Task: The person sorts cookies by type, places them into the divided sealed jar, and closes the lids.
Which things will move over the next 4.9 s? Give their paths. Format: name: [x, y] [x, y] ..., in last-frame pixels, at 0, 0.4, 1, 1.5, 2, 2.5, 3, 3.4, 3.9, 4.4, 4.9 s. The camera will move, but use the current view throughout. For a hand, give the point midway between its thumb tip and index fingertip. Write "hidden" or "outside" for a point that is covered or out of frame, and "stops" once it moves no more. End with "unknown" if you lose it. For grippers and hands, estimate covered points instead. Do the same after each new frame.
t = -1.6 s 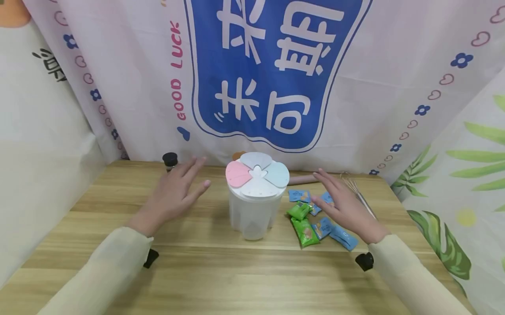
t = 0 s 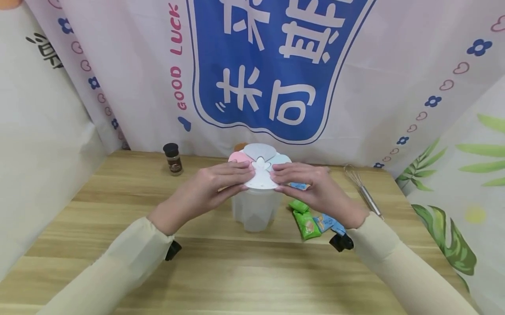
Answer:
green cookie packet: [299, 206] [299, 206] [299, 206] [299, 206] [299, 206] [299, 206] [299, 206] [299, 206] [299, 206] [300, 203] [306, 191]
left hand: [242, 185] [241, 183] [243, 180] [243, 171] stops
right hand: [268, 186] [269, 185] [270, 174] [270, 163] [269, 159] [269, 159] [276, 155] [293, 170] [288, 207] [290, 206] [299, 192]

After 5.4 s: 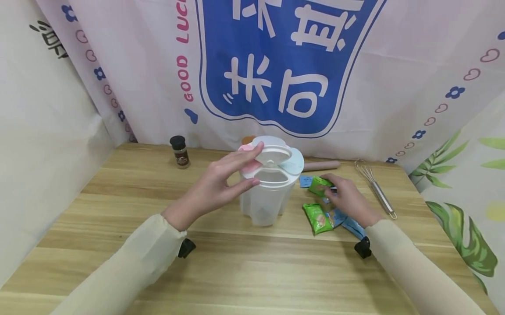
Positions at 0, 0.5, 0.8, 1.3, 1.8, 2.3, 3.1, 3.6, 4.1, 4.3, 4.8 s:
green cookie packet: [320, 186] [323, 185] [328, 177] [330, 163] [307, 158] [278, 164] [268, 178] [267, 212] stops
right hand: [316, 184] [322, 178] [324, 168] [330, 153] [314, 152] [290, 161] [274, 179] [275, 180] [277, 179] [284, 177] [309, 175]

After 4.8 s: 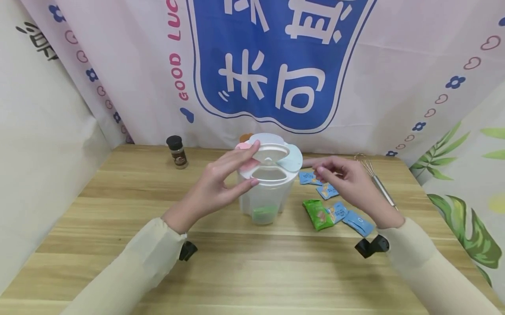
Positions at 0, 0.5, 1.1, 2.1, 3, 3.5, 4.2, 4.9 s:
green cookie packet: [319, 214] [319, 214] [316, 214] [318, 211] [323, 179] [314, 164] [280, 161] [269, 176]
right hand: [308, 172] [309, 203] [307, 207] [312, 201] [321, 168] [319, 155] [289, 158] [273, 183]

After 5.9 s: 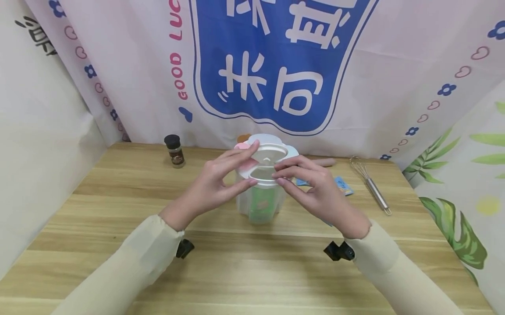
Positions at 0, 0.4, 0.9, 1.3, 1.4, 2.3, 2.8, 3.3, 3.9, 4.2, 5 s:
left hand: [250, 165] [250, 166] [253, 165] [253, 158] [252, 158] [253, 165] [252, 172] [252, 174] [253, 174] [250, 165] [223, 189]
right hand: [270, 180] [288, 155] [278, 151] [279, 155] [279, 156] [279, 169] [279, 177] [279, 180] [280, 181] [289, 161] [286, 156]

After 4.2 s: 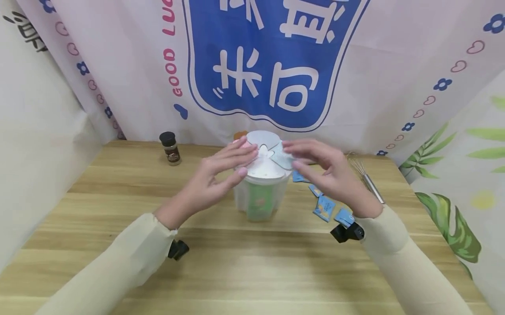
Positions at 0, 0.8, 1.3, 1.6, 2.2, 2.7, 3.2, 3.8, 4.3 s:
left hand: [245, 162] [218, 186] [223, 194] [226, 190] [227, 177] [229, 163] [229, 158] [224, 152] [236, 149]
right hand: [284, 158] [282, 153] [279, 156] [282, 158] [289, 173] [291, 188] [289, 193] [296, 184] [296, 168]

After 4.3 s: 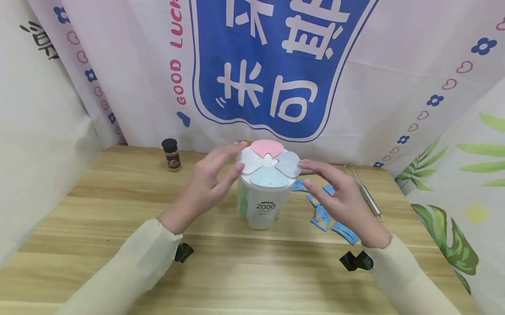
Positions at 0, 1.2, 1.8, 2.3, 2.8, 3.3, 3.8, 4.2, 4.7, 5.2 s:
left hand: [238, 156] [251, 182] [251, 180] [252, 177] [253, 174] stops
right hand: [296, 175] [278, 184] [279, 180] [279, 173] [279, 166] [279, 160] [278, 160] [281, 160] [302, 152] [296, 177]

